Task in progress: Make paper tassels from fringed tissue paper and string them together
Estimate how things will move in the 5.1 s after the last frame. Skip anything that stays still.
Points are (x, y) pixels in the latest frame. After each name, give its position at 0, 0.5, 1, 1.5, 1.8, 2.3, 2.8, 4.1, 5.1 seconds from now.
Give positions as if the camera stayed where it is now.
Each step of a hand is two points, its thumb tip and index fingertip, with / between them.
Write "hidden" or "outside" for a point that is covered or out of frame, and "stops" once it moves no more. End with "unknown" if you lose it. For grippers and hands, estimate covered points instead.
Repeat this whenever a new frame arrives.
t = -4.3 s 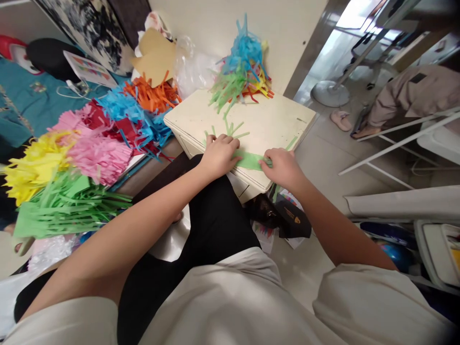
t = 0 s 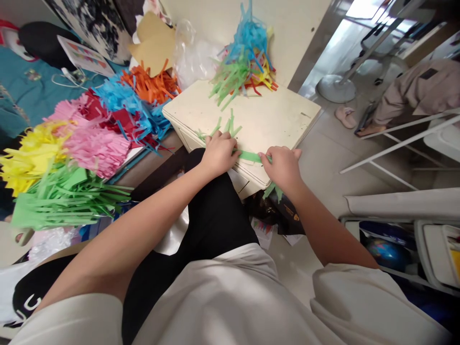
left hand: (237, 152)/(234, 153) (239, 156)/(244, 160) (239, 167)/(247, 160) (238, 158)/(237, 165) (238, 156)/(235, 160) (239, 154)/(234, 158) (235, 158)/(239, 161) (237, 156)/(236, 160) (232, 162)/(242, 166)
right hand: (262, 153)/(266, 164) (263, 152)/(264, 157) (253, 172)/(251, 155) (260, 167)/(257, 172) (260, 162)/(260, 168) (259, 159)/(263, 168) (262, 166)/(253, 167) (254, 163)/(251, 168) (257, 173)/(248, 170)

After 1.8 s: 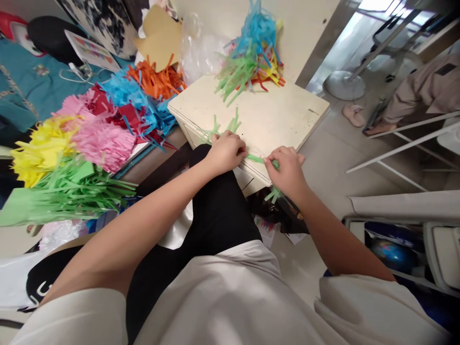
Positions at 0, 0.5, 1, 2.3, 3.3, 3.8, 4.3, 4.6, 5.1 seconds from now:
green fringed tissue paper tassel: (255, 158) (254, 158) (253, 157) (251, 159) (253, 159) (254, 171) (161, 206) (86, 189) (96, 190)
left hand: (243, 153)/(240, 157) (244, 151)/(239, 155) (240, 155)/(244, 158) (242, 153)/(241, 157) (237, 159)/(247, 163) (244, 170)/(247, 176) (145, 191)/(168, 181) (42, 142)/(83, 145) (74, 174)/(89, 171)
right hand: (265, 159)/(265, 166) (264, 157)/(268, 166) (268, 163)/(258, 165) (259, 160)/(256, 165) (262, 170)/(253, 167) (261, 173)/(259, 179) (135, 201)/(157, 178) outside/(47, 140) (64, 176)/(85, 163)

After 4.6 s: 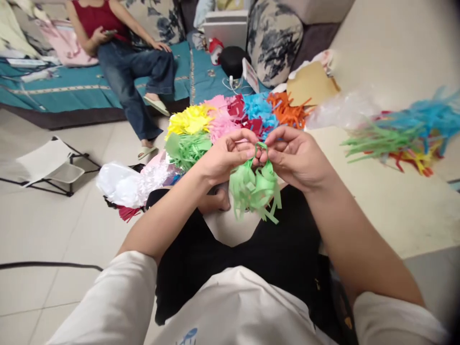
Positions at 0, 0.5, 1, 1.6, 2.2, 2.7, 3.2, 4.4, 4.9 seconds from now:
green fringed tissue paper tassel: (257, 182) (236, 177) (233, 181) (233, 187) (235, 187) (238, 189) (240, 191) (244, 187) (238, 189)
left hand: (265, 144)/(258, 148) (244, 163)/(237, 161) (244, 168)/(239, 162) (249, 169)/(241, 166) (252, 169)/(243, 166) (254, 171)/(244, 168) (245, 173)/(240, 168) (249, 171)/(247, 171) (250, 173)/(245, 173)
right hand: (261, 154)/(266, 144) (235, 160)/(236, 154) (240, 161)/(239, 155) (241, 167)/(243, 162) (243, 165)/(245, 164) (243, 165)/(245, 163) (245, 171)/(243, 170) (246, 161)/(245, 166) (241, 162)/(247, 166)

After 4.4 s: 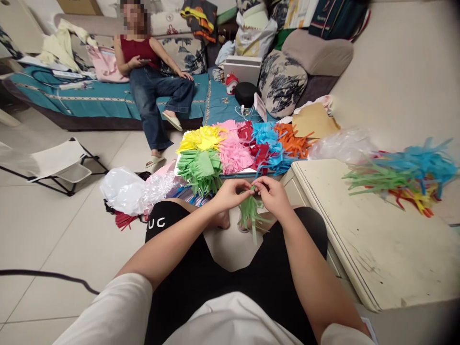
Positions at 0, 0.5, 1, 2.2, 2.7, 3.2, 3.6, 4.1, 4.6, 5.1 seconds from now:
green fringed tissue paper tassel: (249, 207) (244, 209) (241, 211) (246, 212) (245, 213) (245, 210) (244, 208) (240, 209) (240, 195) (241, 193)
left hand: (255, 192)/(253, 192) (257, 195)/(251, 194) (261, 196)/(253, 196) (263, 201)/(249, 216) (261, 200)/(249, 217) (260, 198)/(254, 213) (260, 196)/(253, 211) (257, 191)/(253, 205) (256, 170)/(255, 178) (255, 174)/(253, 182)
right hand: (254, 183)/(252, 187) (250, 183)/(254, 187) (253, 183)/(256, 188) (357, 154)/(352, 150) (344, 153)/(340, 155) (337, 154)/(335, 157) (342, 156)/(340, 156) unknown

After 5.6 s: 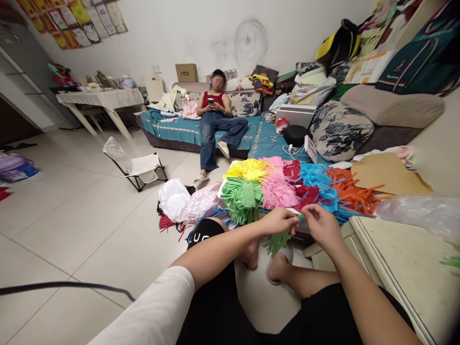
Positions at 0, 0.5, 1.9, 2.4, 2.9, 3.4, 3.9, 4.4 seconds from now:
right hand: (298, 207)/(303, 212) (296, 208)/(301, 211) (299, 204)/(301, 211) (295, 208)/(299, 215) (292, 209)/(297, 212) (291, 213)/(295, 217) (298, 209)/(304, 203) (295, 210)/(303, 204)

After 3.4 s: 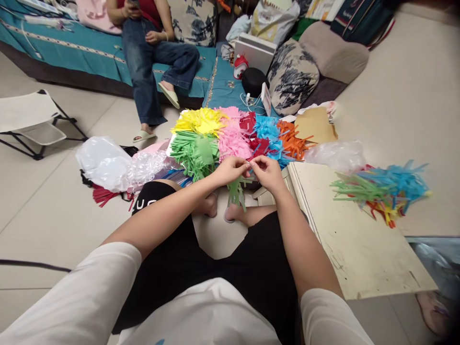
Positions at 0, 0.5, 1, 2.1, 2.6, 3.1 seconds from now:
right hand: (246, 162)/(250, 166) (253, 158)/(258, 152) (250, 158)/(257, 153) (248, 160)/(248, 162) (252, 159)/(258, 162) (251, 160)/(258, 162)

